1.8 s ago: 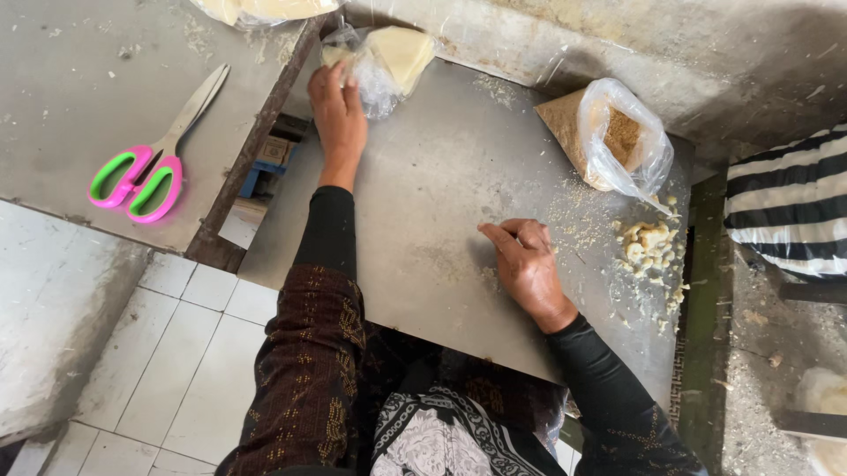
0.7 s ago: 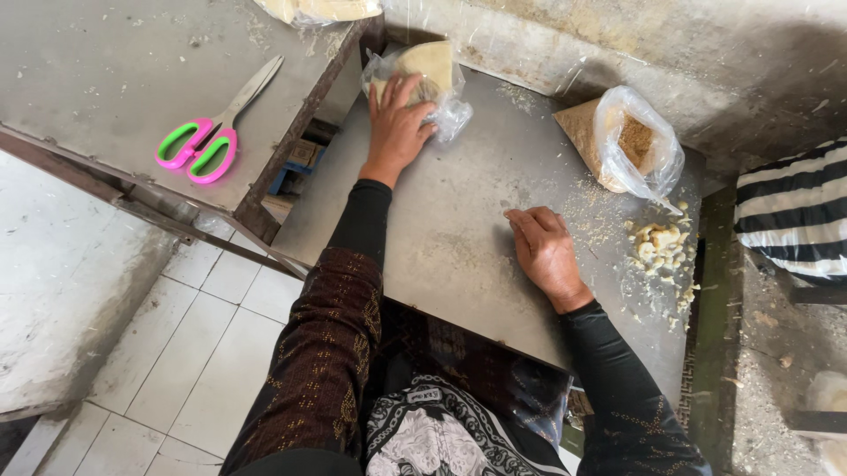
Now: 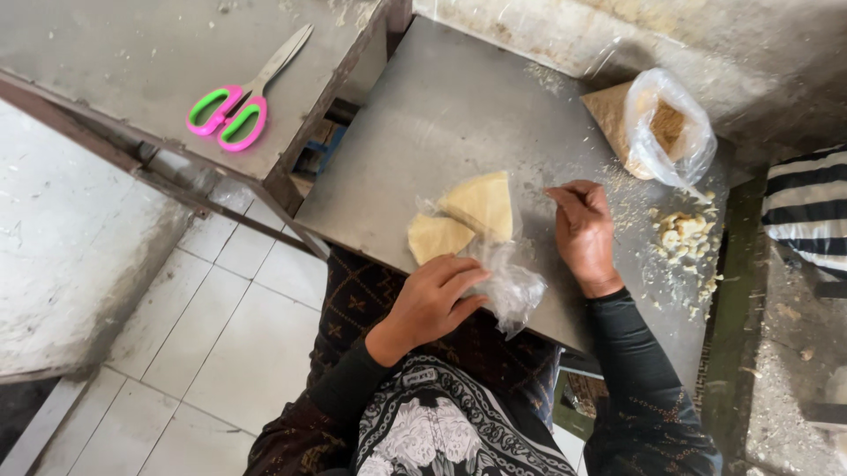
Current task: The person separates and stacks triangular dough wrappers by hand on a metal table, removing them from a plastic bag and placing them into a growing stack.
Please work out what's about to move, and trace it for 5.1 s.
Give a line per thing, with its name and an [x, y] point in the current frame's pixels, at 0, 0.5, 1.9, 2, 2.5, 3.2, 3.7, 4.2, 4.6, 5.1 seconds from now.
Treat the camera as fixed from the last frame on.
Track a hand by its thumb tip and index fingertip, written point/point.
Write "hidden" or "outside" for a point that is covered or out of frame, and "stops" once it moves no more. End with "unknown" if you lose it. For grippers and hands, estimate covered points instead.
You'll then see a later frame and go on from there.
clear plastic bag with triangular dough wrappers: [487, 238] [485, 247] [492, 269] [493, 270] [488, 275] [476, 273] [471, 275] [478, 277] [479, 275] [478, 255]
stack of triangular dough wrappers: [437, 238] [440, 249] [436, 258] [436, 258] [436, 258] [427, 253] [423, 253] [436, 247] [447, 249] [499, 281]
left hand: [480, 295]/[476, 275] [431, 242]/[409, 225] [487, 335]/[484, 320] [483, 336]/[475, 329] [494, 395]/[479, 383] [413, 295]/[408, 277] [421, 301]/[419, 274] [416, 302]/[412, 271] [407, 245]/[417, 228] [387, 235]/[393, 224]
right hand: [564, 201]/[551, 191] [572, 223]/[572, 213] [564, 350]/[572, 345] [595, 367]/[604, 364] [482, 340]/[478, 306] [424, 288]/[424, 256] [421, 283]/[421, 257] [447, 260]/[446, 245] [464, 256]/[470, 243] [526, 280]/[529, 261]

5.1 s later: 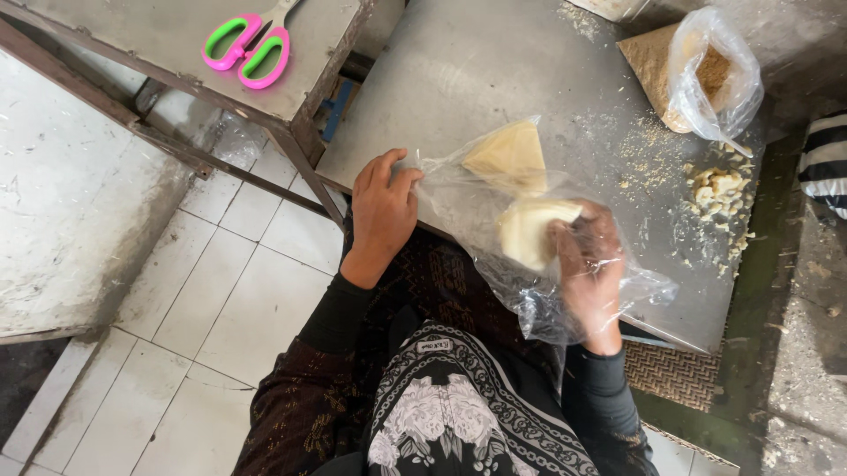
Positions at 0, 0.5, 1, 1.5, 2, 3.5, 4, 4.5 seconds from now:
clear plastic bag with triangular dough wrappers: [510, 205] [524, 212] [472, 179] [458, 166] [443, 207] [397, 140] stops
stack of triangular dough wrappers: [533, 231] [601, 304] [634, 294] [598, 269] [582, 235] [583, 209] [618, 78] [573, 102]
left hand: [411, 185]/[418, 173] [504, 248]/[510, 235] [404, 145]/[404, 130] [471, 201]/[490, 184] [456, 237]/[446, 178] [468, 61]/[452, 74] [546, 67]/[592, 128] [557, 98]/[560, 89]
right hand: [561, 232]/[566, 211] [634, 304]/[648, 285] [671, 291]/[680, 281] [626, 265]/[635, 251] [611, 232]/[616, 217] [608, 204]/[617, 184] [615, 116]/[630, 102] [590, 151]/[586, 134]

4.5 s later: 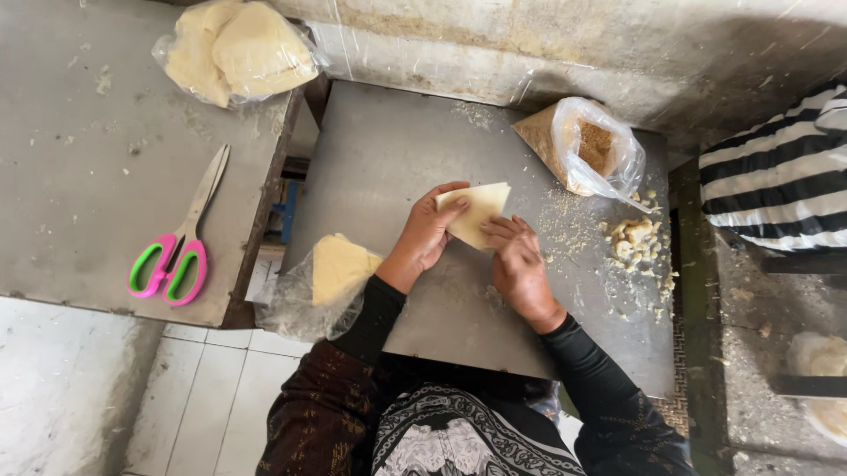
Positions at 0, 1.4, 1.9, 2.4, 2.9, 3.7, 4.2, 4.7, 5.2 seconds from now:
stack of triangular dough wrappers: [474, 212] [522, 203] [497, 206] [514, 231] [507, 236] [484, 211] [486, 207] [489, 205] [485, 212]
left hand: [463, 202]/[466, 189] [516, 247]/[511, 203] [484, 217]/[485, 193] [503, 238]/[508, 218] [504, 236]/[500, 228] [469, 204]/[482, 200] [479, 218]/[486, 199] stops
right hand: [502, 249]/[490, 243] [519, 225]/[542, 194] [563, 208]/[580, 189] [539, 217]/[565, 189] [522, 218]/[544, 191] [488, 241]/[493, 217] [497, 231]/[504, 213] [501, 231]/[506, 210] [509, 224]/[510, 216]

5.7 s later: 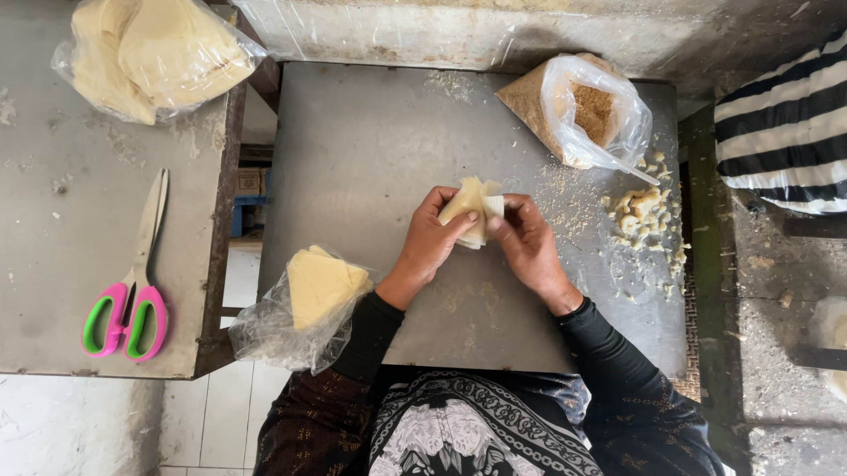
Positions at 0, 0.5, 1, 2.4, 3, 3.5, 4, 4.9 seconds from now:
stack of triangular dough wrappers: [466, 212] [395, 167] [386, 161] [382, 158] [393, 157] [399, 152] [404, 155] [405, 161]
thin triangular dough wrapper: [494, 209] [486, 191] [485, 107] [401, 120] [413, 109] [406, 113] stops
left hand: [474, 213]/[468, 200] [389, 166]/[382, 158] [379, 160]/[375, 153] [378, 158]/[374, 154] [376, 159]/[378, 152] [383, 161]/[396, 143] [403, 162]/[403, 145] [404, 161]/[403, 152]
right hand: [495, 224]/[495, 209] [499, 193]/[491, 180] [482, 107]/[483, 100] [408, 117]/[403, 106] [428, 86]/[420, 73] [411, 179]/[404, 153] [423, 174]/[417, 147] [429, 164]/[425, 154]

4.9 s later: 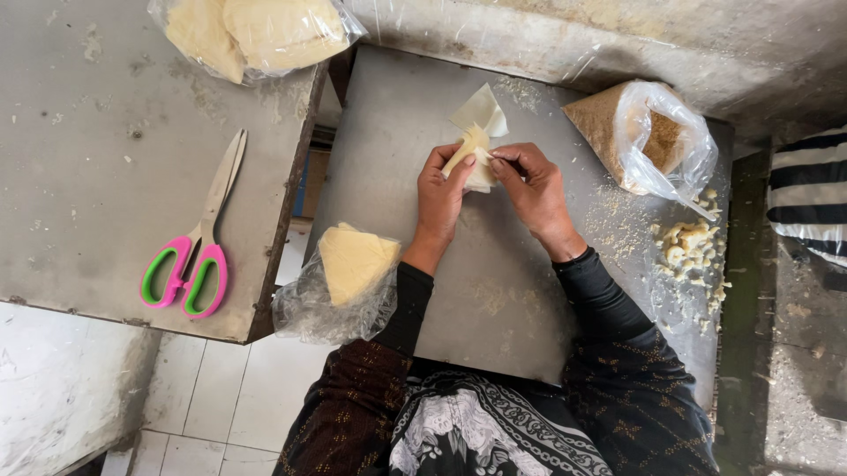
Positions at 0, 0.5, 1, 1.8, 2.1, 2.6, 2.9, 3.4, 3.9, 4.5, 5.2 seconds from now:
stack of triangular dough wrappers: [470, 159] [471, 163] [455, 158] [442, 152] [441, 152] [441, 152] [441, 151] [447, 148] [447, 145] [451, 151] [445, 152]
thin triangular dough wrapper: [484, 161] [499, 150] [508, 152] [480, 106] stops
left hand: [470, 158]/[468, 149] [473, 164]/[466, 156] [447, 155]/[440, 148] [431, 150]/[423, 144] [431, 151]/[423, 144] [431, 151]/[422, 144] [431, 150]/[423, 143] [432, 148]/[432, 140] [435, 147]/[437, 138] [446, 149]/[440, 139] [430, 154]/[424, 146]
right hand: [495, 165]/[493, 155] [514, 154]/[507, 151] [524, 151]/[524, 132] [483, 135]/[479, 122] [482, 135]/[477, 115] [480, 138]/[473, 119] [476, 137]/[471, 122] [473, 148]/[473, 125] [462, 160]/[461, 132] [474, 144]/[470, 134] [523, 109]/[519, 102]

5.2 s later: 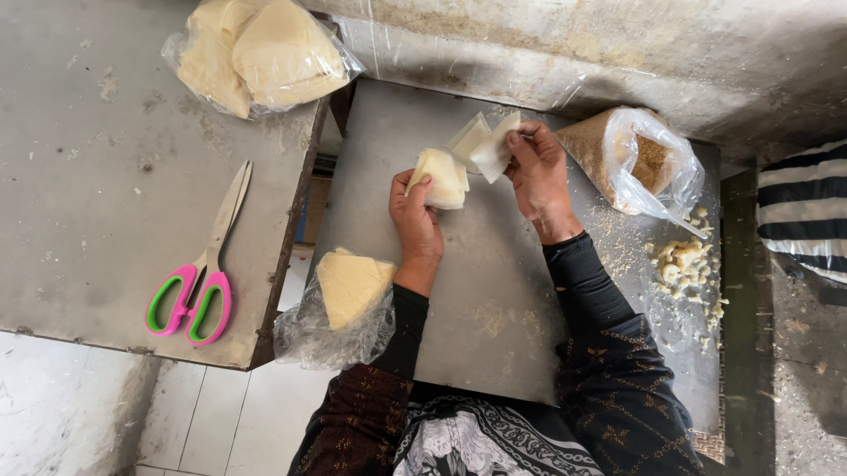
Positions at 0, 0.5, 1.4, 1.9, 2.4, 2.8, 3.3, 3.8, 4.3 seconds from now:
stack of triangular dough wrappers: [439, 178] [429, 179] [429, 180] [437, 177] [446, 178] [447, 181] [427, 180] stops
thin triangular dough wrapper: [495, 148] [475, 142] [472, 141] [475, 144] [475, 144] [475, 144] [475, 144] [475, 144] hidden
thin triangular dough wrapper: hidden hidden hidden hidden hidden [464, 160] [518, 129] [509, 126] [476, 143]
left hand: [425, 181]/[420, 173] [412, 179]/[407, 172] [412, 180]/[408, 173] [426, 176]/[422, 171] [445, 179]/[438, 167] [445, 178]/[439, 169] [414, 177]/[410, 167] stops
right hand: [513, 137]/[509, 131] [481, 167]/[476, 155] [465, 178]/[459, 162] [459, 183]/[459, 158] [464, 172]/[458, 157] [469, 173]/[461, 159] [527, 130]/[524, 123] [518, 128]/[516, 121] [463, 182]/[458, 165]

